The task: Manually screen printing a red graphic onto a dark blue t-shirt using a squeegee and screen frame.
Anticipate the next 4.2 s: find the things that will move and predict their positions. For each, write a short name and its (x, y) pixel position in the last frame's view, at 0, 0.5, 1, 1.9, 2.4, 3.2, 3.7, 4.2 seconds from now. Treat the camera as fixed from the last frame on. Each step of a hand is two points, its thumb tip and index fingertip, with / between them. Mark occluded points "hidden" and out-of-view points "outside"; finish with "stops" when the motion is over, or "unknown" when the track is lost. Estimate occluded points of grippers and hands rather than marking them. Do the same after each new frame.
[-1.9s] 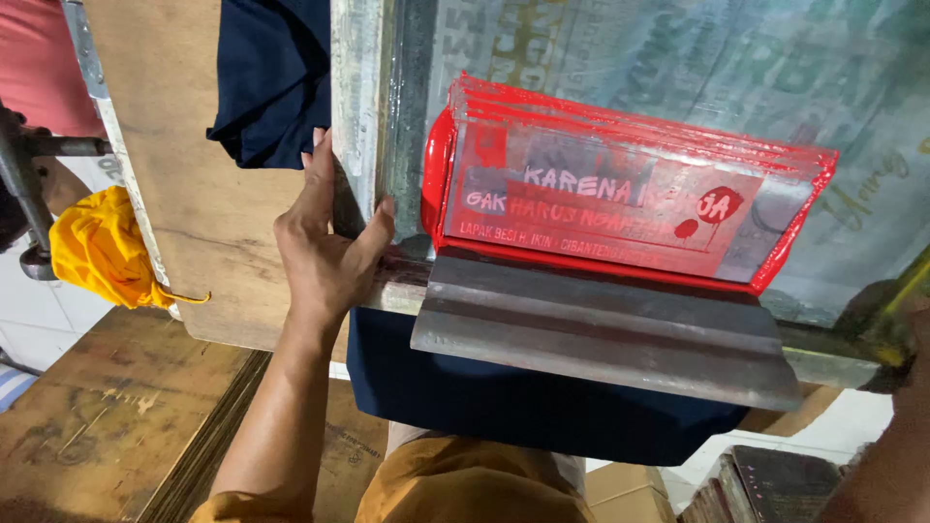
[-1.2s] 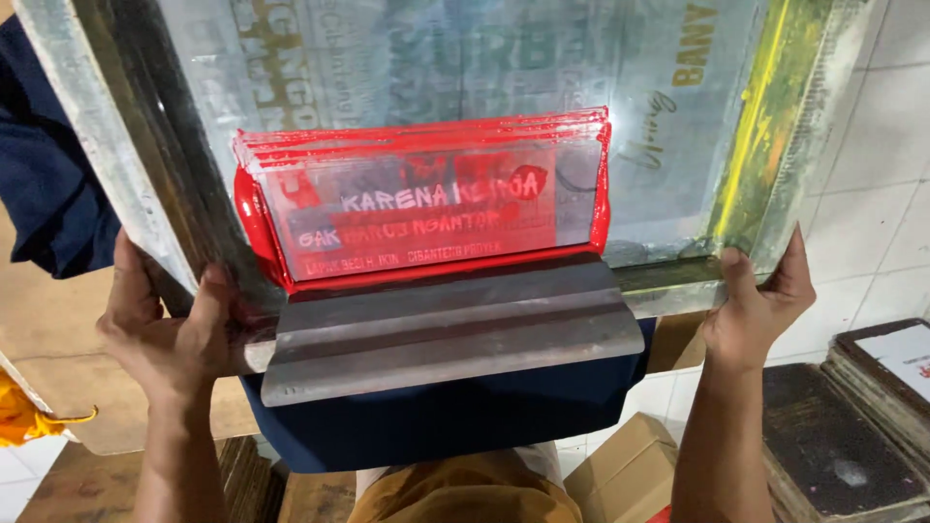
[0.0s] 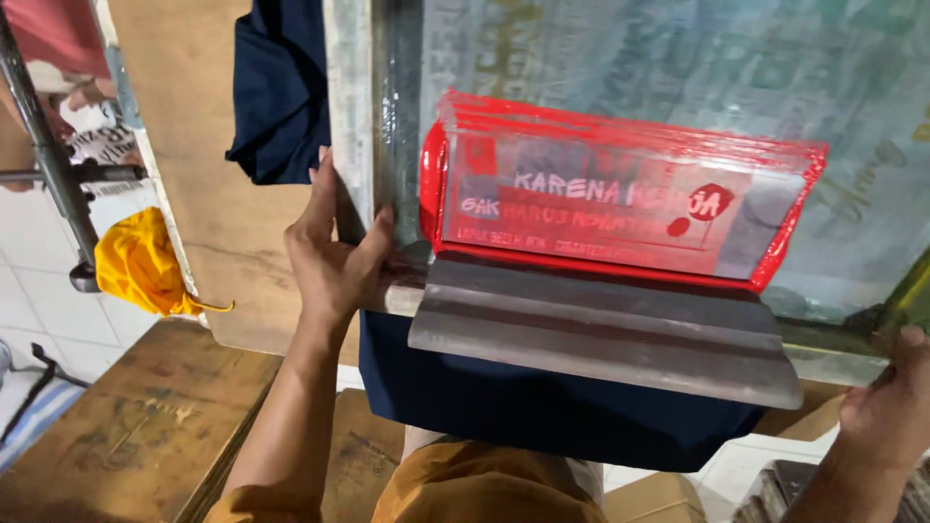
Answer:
screen printing frame: (661, 123) (664, 125) (655, 96) (681, 94) (669, 86) (658, 85) (650, 92) (650, 106)
grey metal squeegee: (603, 328) (603, 328) (603, 328) (620, 291) (625, 253) (633, 215) (645, 181) (599, 307)
left hand: (384, 212)/(325, 151) (387, 214)/(334, 160) (380, 214)/(338, 148) (389, 205)/(337, 143) stops
right hand: (875, 354)/(882, 338) (924, 335)/outside (921, 321)/outside (608, 313)/(601, 261) (620, 268)/(615, 233) (637, 240)/(611, 195) (665, 205)/(625, 148) (599, 317)/(572, 290)

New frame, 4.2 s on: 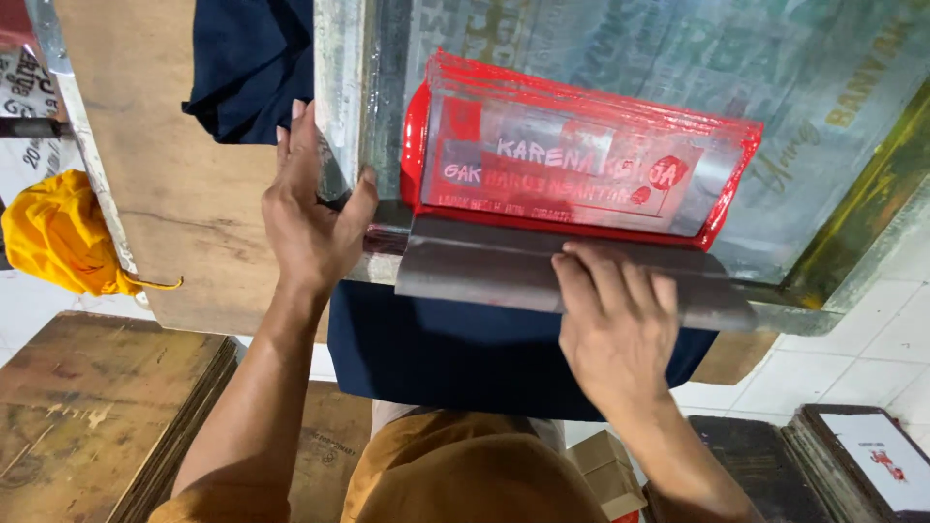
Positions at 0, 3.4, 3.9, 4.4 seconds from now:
screen printing frame: (625, 87) outside outside (838, 382)
grey metal squeegee: (573, 275) (587, 213) stops
left hand: (362, 174)/(315, 103) (604, 518)/(642, 460) (603, 514)/(646, 461) (515, 362)/(513, 286)

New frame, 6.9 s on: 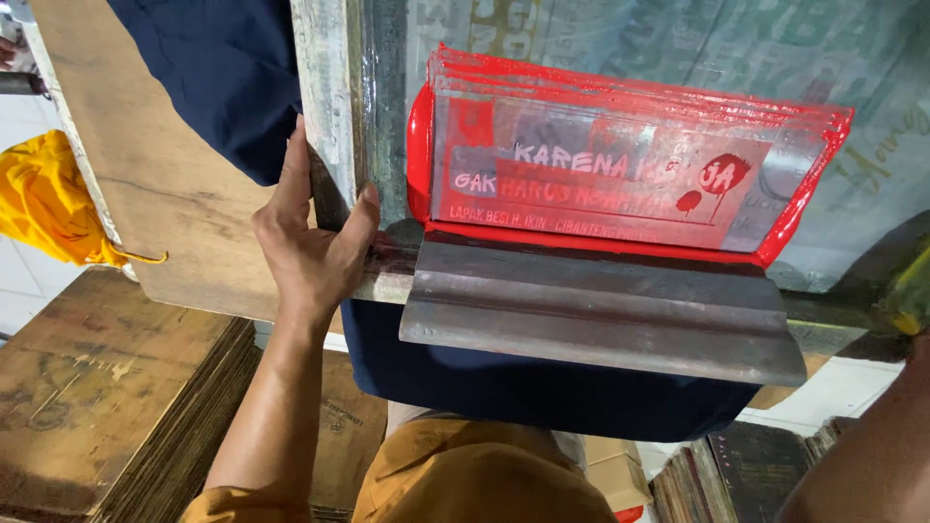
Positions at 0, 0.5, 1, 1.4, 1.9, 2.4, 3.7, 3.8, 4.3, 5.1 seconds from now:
screen printing frame: (647, 94) (649, 67) (669, 61) (677, 70) (642, 67) (676, 80) (671, 80) (664, 76) (679, 55) (680, 59)
left hand: (367, 188)/(296, 122) (360, 190)/(314, 115) (360, 182)/(323, 109) (358, 178)/(322, 109) (370, 189)/(326, 120) (376, 188)/(307, 116) (366, 187)/(306, 114) (366, 189)/(309, 113) (367, 191)/(316, 113) (369, 191)/(328, 116)

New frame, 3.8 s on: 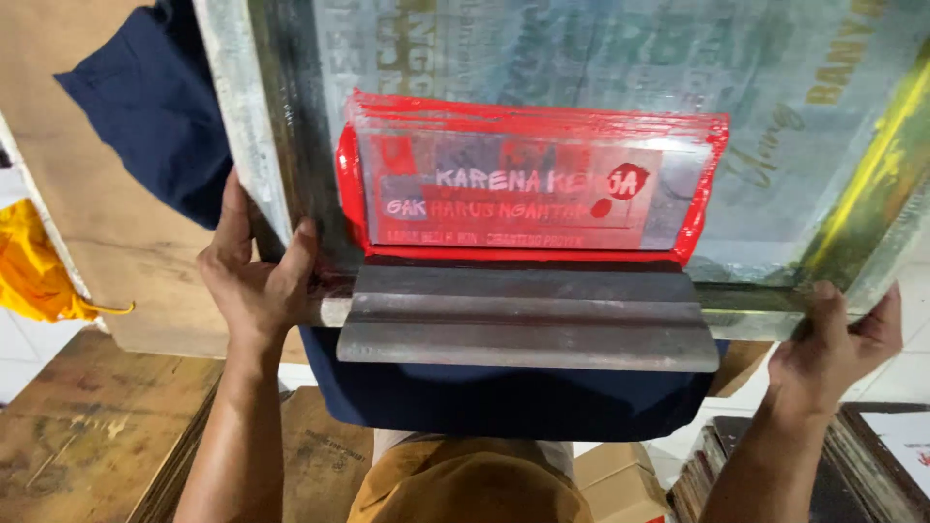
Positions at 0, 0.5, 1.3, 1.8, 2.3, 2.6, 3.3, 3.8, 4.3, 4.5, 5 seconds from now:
screen printing frame: (567, 102) (574, 84) (577, 87) (577, 96) (573, 100) (569, 102) (564, 107) (564, 108) (564, 104) (563, 102) (558, 86)
right hand: (818, 286)/(850, 265) (820, 281)/(862, 250) (813, 282)/(860, 251) (824, 282)/(859, 250) (824, 284)/(863, 242) (826, 285)/(858, 245) (824, 286)/(863, 246) (824, 288)/(864, 245) (821, 287)/(857, 244) (824, 287)/(852, 263) (819, 274)/(853, 250)

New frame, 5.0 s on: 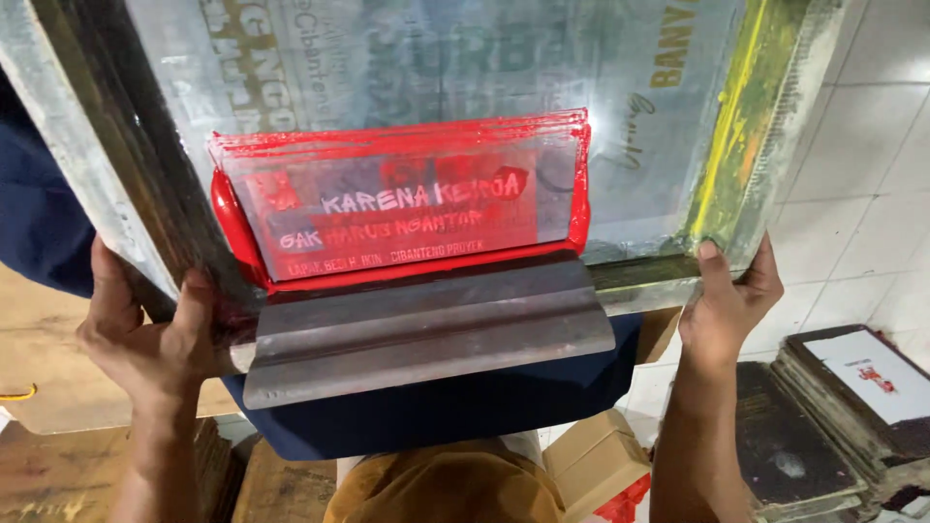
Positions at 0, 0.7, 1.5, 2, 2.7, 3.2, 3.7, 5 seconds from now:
screen printing frame: (429, 102) (434, 97) (417, 96) (388, 79) (360, 123) (381, 111) (400, 89) (367, 112)
grey metal squeegee: (427, 331) (427, 331) (454, 261) (425, 275) (409, 176) (440, 263) (416, 236) (430, 246)
left hand: (195, 276)/(124, 218) (191, 274)/(129, 221) (208, 260)/(112, 215) (191, 265)/(102, 219) (156, 264)/(108, 220) (158, 263)/(105, 219) (170, 261)/(99, 219) (162, 258)/(87, 222)
right hand: (705, 240)/(731, 214) (535, 373)/(583, 301) (444, 286)/(419, 248) (417, 300)/(384, 259) (415, 230)/(342, 179) (417, 282)/(374, 268) (422, 247)/(387, 228) (418, 288)/(373, 239)

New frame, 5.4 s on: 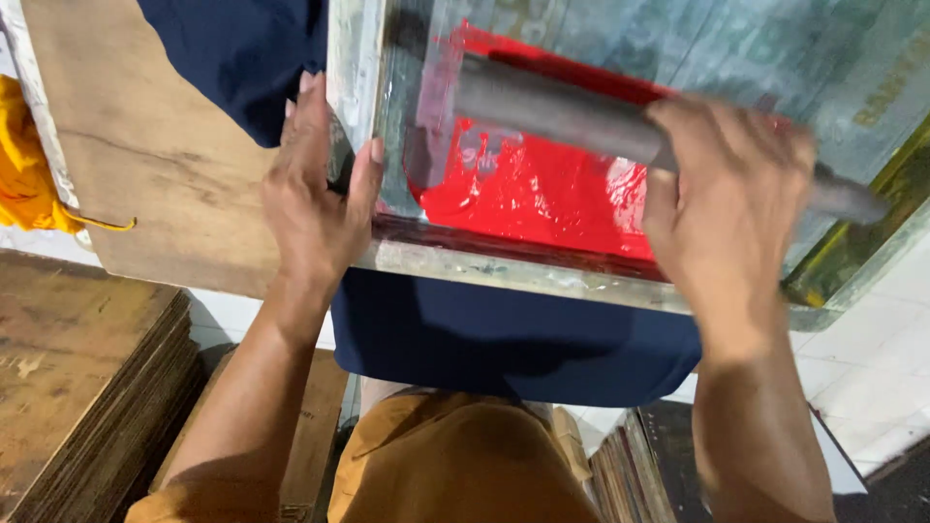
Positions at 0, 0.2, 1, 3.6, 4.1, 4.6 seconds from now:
screen printing frame: (639, 73) (635, 80) (644, 81) outside outside outside
grey metal squeegee: (661, 141) (623, 202) outside stops
left hand: (372, 148)/(315, 88) (373, 146)/(317, 87) (374, 160)/(309, 86) outside/(631, 489) outside/(627, 494) outside/(635, 488)
right hand: (664, 187)/(640, 131) (635, 228)/(613, 172) (859, 219)/(897, 256) unknown

